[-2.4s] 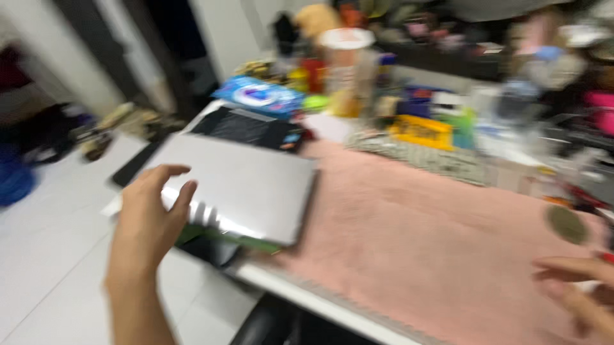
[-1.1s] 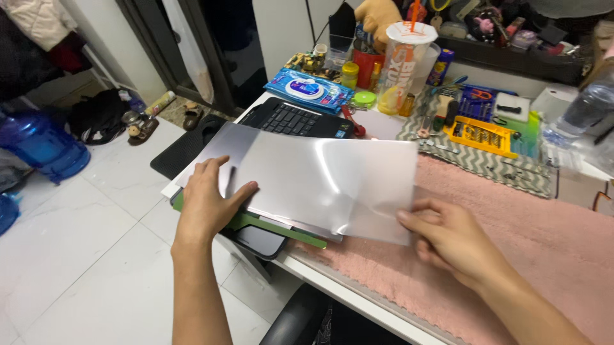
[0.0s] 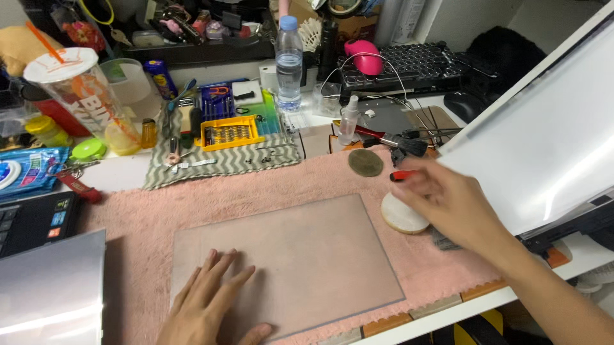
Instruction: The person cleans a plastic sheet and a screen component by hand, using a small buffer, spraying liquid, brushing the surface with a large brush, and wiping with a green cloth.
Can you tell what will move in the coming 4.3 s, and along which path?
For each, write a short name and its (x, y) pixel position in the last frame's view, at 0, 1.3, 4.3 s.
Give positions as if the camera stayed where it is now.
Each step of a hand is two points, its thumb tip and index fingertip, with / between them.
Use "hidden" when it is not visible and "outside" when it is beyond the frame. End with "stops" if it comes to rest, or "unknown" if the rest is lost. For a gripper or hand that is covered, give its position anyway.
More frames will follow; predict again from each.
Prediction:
small clear spray bottle: (349, 121) (251, 213) (323, 128)
left hand: (267, 324)/(250, 266) (178, 325)/(179, 304) unknown
right hand: (396, 194)/(397, 167) (237, 219)/(221, 204) (378, 143)/(381, 124)

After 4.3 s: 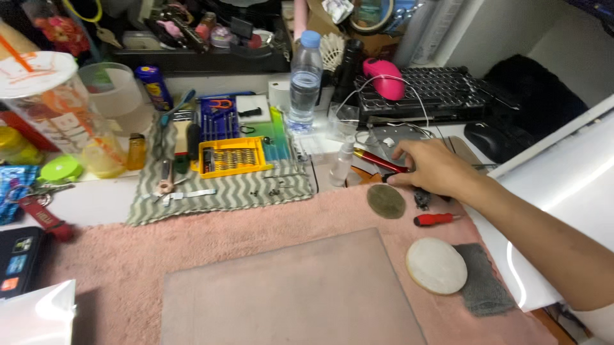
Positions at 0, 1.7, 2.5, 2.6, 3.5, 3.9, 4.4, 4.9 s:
large brush with red and yellow handle: (391, 168) (372, 226) (184, 341) (207, 331) (324, 299) (225, 343) (448, 242) outside
right hand: (391, 182)/(394, 159) (360, 222)/(359, 228) (182, 315)/(182, 328) (208, 310)/(206, 316) (303, 274)/(298, 276) (224, 316)/(220, 321) (419, 226)/(413, 231) outside

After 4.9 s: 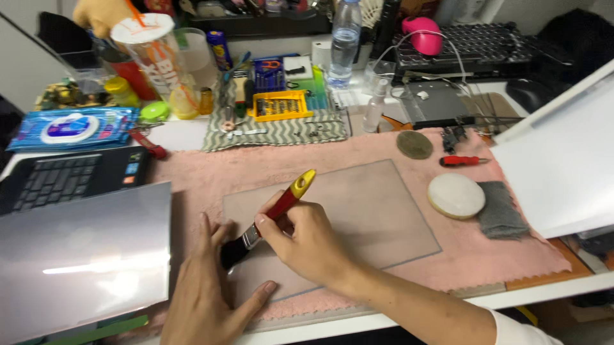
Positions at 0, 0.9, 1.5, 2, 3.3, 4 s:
large brush with red and yellow handle: (270, 218) (299, 218) (446, 196) (357, 220) (289, 157) (239, 150)
left hand: (272, 289)/(206, 215) (221, 267)/(201, 215) (227, 264)/(203, 215) (223, 265)/(204, 214) (226, 273)/(230, 240) (231, 266)/(236, 255)
right hand: (263, 216)/(261, 222) (286, 216)/(283, 221) (432, 203)/(430, 211) (337, 222)/(336, 227) (269, 167)/(271, 174) (219, 169)/(227, 175)

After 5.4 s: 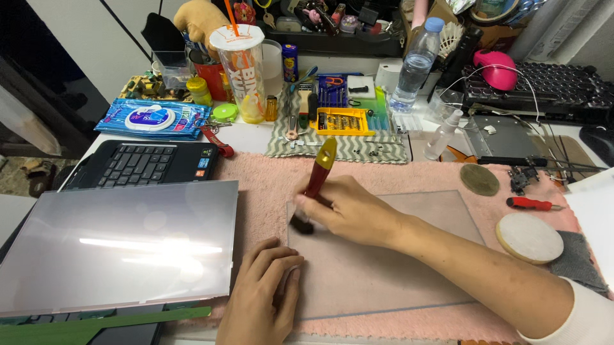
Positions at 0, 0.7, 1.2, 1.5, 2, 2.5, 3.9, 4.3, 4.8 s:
large brush with red and yellow handle: (314, 187) (318, 203) (320, 217) (318, 235) (318, 259) (334, 270) (338, 221) (339, 202) (339, 200)
left hand: (297, 274)/(303, 261) (297, 276)/(281, 234) (276, 282)/(275, 226) (273, 281)/(276, 226) (279, 281)/(288, 236) (284, 273)/(291, 239) (290, 274)/(291, 241) stops
right hand: (298, 199)/(305, 210) (303, 217)/(312, 231) (310, 232)/(315, 243) (307, 255)/(311, 263) (304, 276)/(310, 280) (317, 287)/(326, 294) (322, 234)/(324, 244) (320, 215)/(330, 235) (327, 214)/(337, 229)

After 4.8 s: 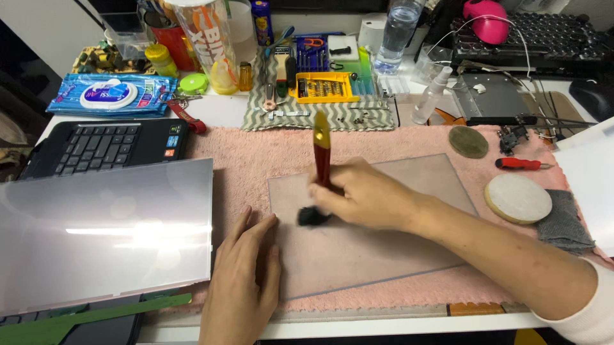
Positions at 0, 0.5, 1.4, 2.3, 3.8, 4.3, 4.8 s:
large brush with red and yellow handle: (321, 172) (329, 139) (349, 146) (367, 164) (372, 185) (370, 195) (373, 228)
right hand: (309, 188)/(321, 203) (313, 153)/(319, 168) (333, 161)/(342, 182) (349, 173)/(356, 191) (357, 192)/(365, 208) (351, 210)/(354, 221) (360, 244)/(367, 255)

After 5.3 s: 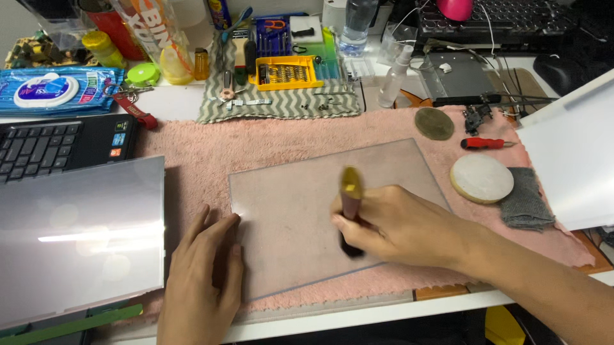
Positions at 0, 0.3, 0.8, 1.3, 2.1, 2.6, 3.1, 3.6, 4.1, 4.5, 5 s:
large brush with red and yellow handle: (350, 213) (367, 206) (358, 188) (357, 165) (352, 153) (356, 116) (372, 118) (395, 115) (394, 135) (398, 149) (412, 160)
right hand: (334, 229)/(346, 240) (349, 225)/(356, 232) (341, 207)/(342, 216) (338, 176)/(347, 192) (333, 167)/(335, 188) (339, 127)/(343, 144) (354, 132)/(360, 148) (375, 133)/(379, 154) (374, 154)/(368, 166) (380, 163)/(377, 181) (386, 169)/(380, 179)

